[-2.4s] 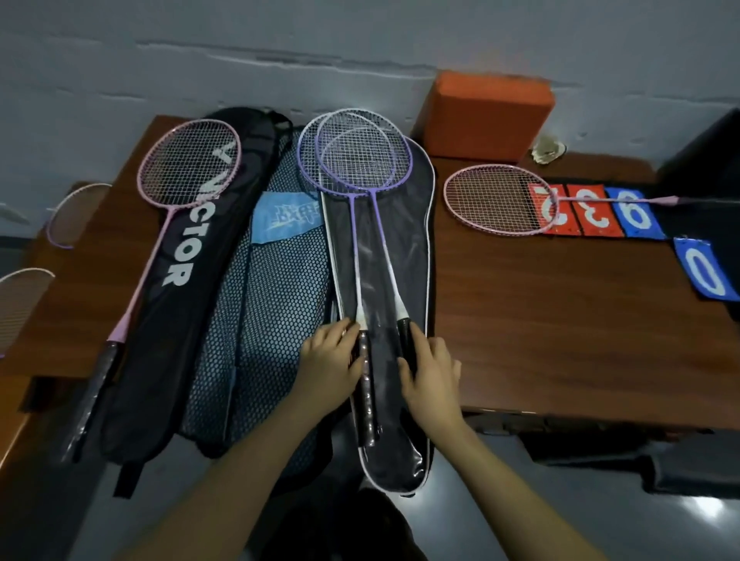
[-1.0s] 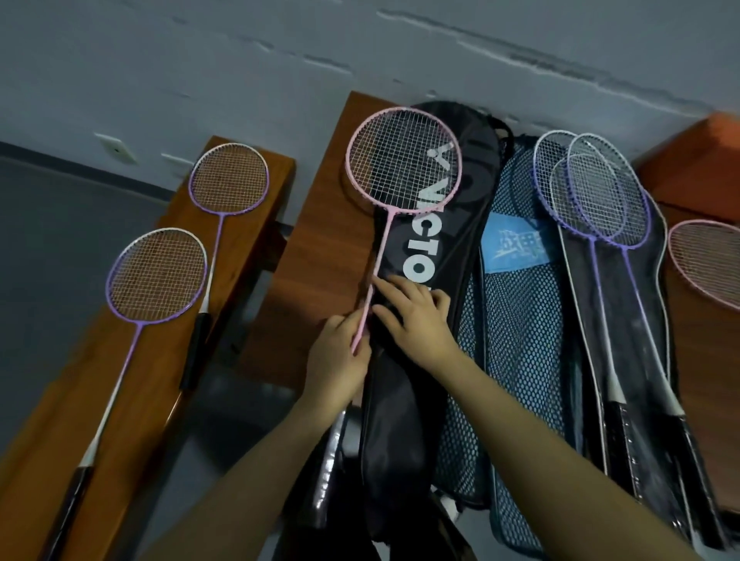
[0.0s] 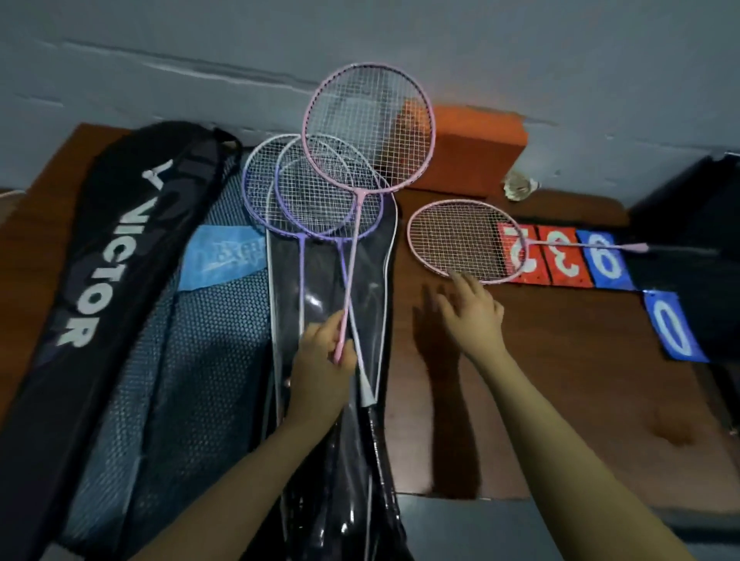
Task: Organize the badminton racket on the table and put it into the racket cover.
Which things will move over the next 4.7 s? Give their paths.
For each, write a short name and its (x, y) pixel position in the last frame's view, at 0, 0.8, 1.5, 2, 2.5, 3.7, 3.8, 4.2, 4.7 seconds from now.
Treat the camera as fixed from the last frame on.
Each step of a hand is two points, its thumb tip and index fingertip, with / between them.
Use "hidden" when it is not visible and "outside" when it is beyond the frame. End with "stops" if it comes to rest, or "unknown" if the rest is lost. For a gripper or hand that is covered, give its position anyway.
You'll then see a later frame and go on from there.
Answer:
pink badminton racket: (350, 266) (349, 303) (347, 313) (347, 313) (347, 313) (347, 313) (347, 313) (347, 313) hidden
pink badminton racket: (572, 244) (572, 244) (561, 292) (581, 320) (555, 337) (354, 311) (354, 311) (354, 311) hidden
left hand: (345, 343)/(344, 309) (358, 358)/(351, 325) (490, 333)/(459, 303) (495, 325)/(465, 302) (504, 293)/(483, 257) (324, 255)/(319, 227) (335, 270)/(329, 242) (526, 478)/(506, 423) outside
right hand: (441, 295)/(453, 269) (419, 337)/(424, 311) (536, 310)/(535, 282) (553, 305)/(548, 298) (557, 303)/(545, 289) (357, 271)/(362, 253) (378, 289)/(382, 272) (594, 488)/(580, 464) outside

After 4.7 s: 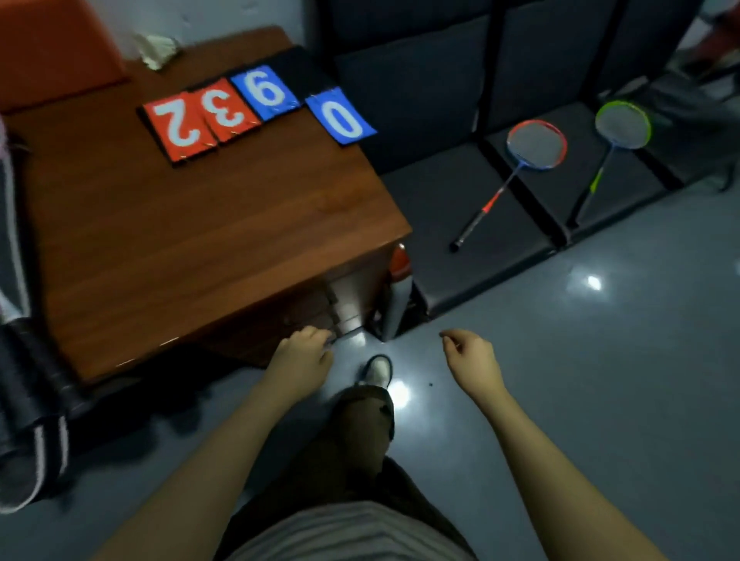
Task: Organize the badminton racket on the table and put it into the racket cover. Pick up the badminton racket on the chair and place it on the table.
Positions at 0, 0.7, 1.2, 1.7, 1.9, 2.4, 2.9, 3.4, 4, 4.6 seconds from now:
orange and blue badminton racket: (505, 185) (505, 185) (505, 185) (524, 177) (529, 173) (553, 143) (575, 72) (486, 111) (5, 249) outside
green and blue badminton racket: (604, 165) (604, 165) (604, 165) (601, 163) (601, 163) (603, 145) (626, 72) (558, 77) (113, 156) outside
left hand: (330, 348)/(329, 327) (489, 219)/(483, 214) (510, 198)/(504, 183) (517, 193)/(522, 178) (524, 190)/(528, 174) (549, 159)/(554, 146) (568, 113)/(576, 89) (504, 199)/(504, 160) (59, 386)/(4, 345) outside
right hand: (451, 338)/(441, 334) (567, 225)/(557, 225) (570, 193)/(565, 195) (567, 202)/(586, 195) (572, 200)/(591, 193) (588, 177)/(597, 174) (609, 145)/(627, 125) (566, 214)/(586, 175) (214, 345)/(208, 279) outside

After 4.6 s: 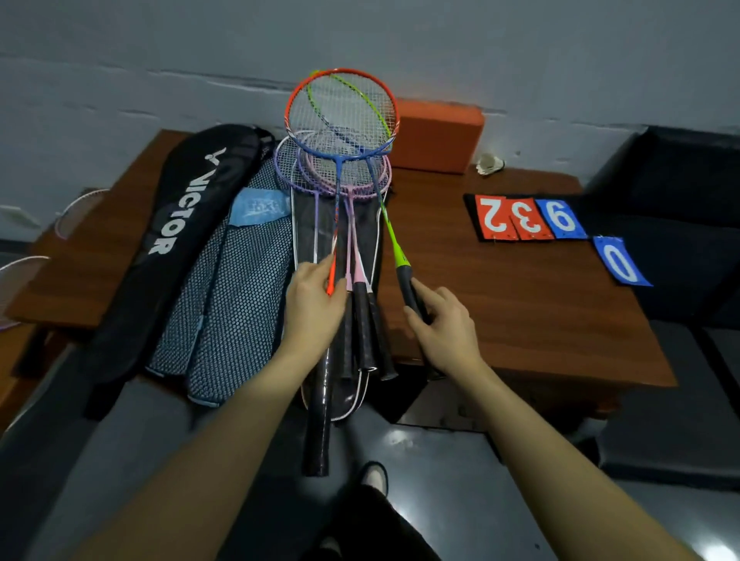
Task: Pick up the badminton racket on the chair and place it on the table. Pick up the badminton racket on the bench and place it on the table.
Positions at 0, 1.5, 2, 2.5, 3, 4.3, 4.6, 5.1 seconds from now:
green and blue badminton racket: (384, 214) (351, 226) stops
purple and white badminton racket: hidden hidden (62, 278) (62, 278) (62, 278) (54, 275) outside outside
left hand: (341, 278)/(334, 250) (317, 289)/(322, 261) (105, 469)/(127, 446) outside outside outside outside outside
right hand: (407, 306)/(413, 274) (363, 305)/(371, 288) (226, 463)/(228, 443) (97, 542)/(114, 526) outside (17, 336)/(45, 315) outside outside

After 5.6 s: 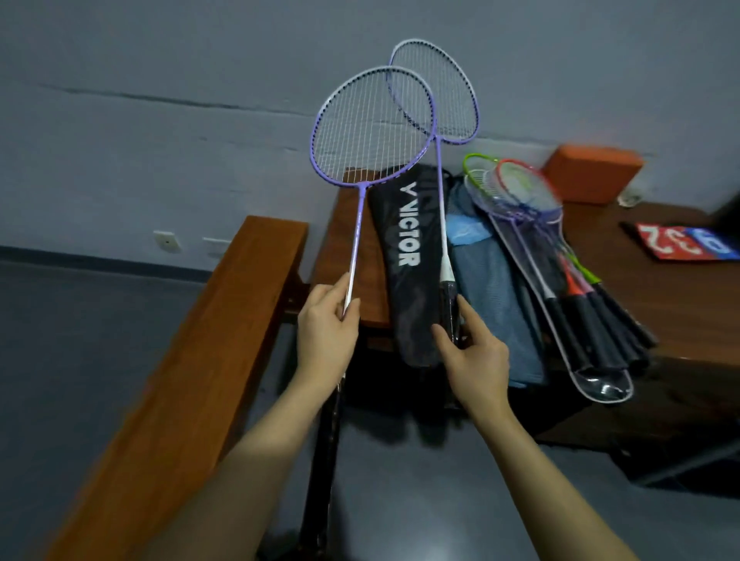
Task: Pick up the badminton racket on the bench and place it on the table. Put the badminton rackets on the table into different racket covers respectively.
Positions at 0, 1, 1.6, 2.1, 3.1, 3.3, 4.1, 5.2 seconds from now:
purple and white badminton racket: (354, 254) (540, 213) (567, 237) (568, 246) stops
purple and white badminton racket: (442, 211) (581, 208) (586, 236) (578, 245) stops
black Victor racket cover: (413, 254) (413, 254) (413, 254) (413, 254) (413, 254) (412, 267) (408, 252) (437, 232)
left hand: (356, 299)/(348, 265) (552, 228)/(543, 206) (596, 249)/(574, 231) (613, 287)/(590, 282) (448, 270)/(425, 261) (448, 286)/(423, 267) (414, 250)/(415, 235) (430, 200)/(429, 180)
right hand: (433, 328)/(457, 296) (620, 281)/(624, 256) (641, 301)/(638, 277) (635, 305)/(627, 288) (467, 254)/(461, 247) (441, 259)/(440, 250) (428, 251)/(436, 236) (459, 224)/(458, 205)

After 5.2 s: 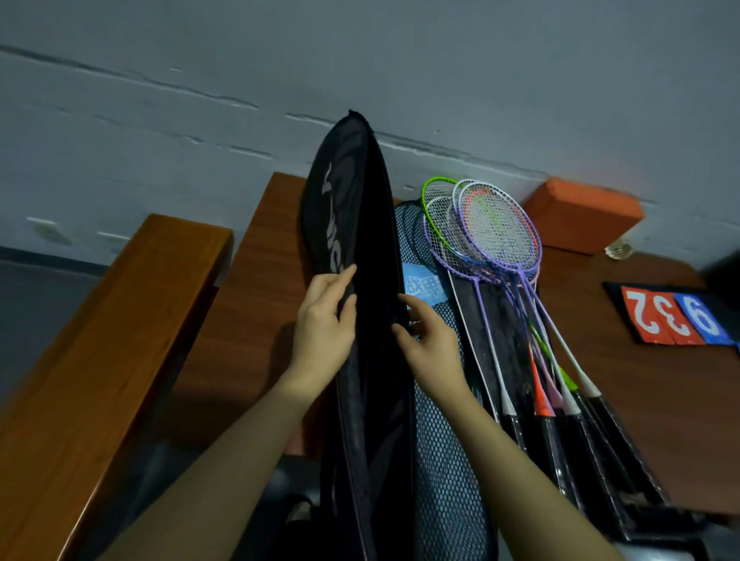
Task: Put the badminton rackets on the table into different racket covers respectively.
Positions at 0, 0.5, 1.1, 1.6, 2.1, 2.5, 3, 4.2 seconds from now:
purple and white badminton racket: (543, 335) (543, 335) (543, 335) (555, 324) (557, 326) (550, 330) (556, 337) (550, 391)
purple and white badminton racket: (557, 333) (557, 333) (557, 333) (554, 322) (555, 323) (561, 326) (563, 333) (550, 390)
black Victor racket cover: (364, 330) (429, 321) (458, 336) (456, 336) (456, 336) (455, 337) (457, 343) (468, 363)
left hand: (350, 294)/(351, 263) (409, 287)/(406, 254) (470, 308)/(466, 285) (472, 312)/(466, 289) (471, 311)/(465, 289) (471, 311)/(467, 290) (467, 306)/(461, 284) (490, 320)/(485, 299)
right hand: (395, 327)/(397, 295) (464, 305)/(466, 279) (546, 344)/(549, 331) (566, 342)/(562, 327) (556, 331)/(564, 309) (555, 340)/(555, 307) (563, 335)/(559, 309) (544, 400)/(537, 373)

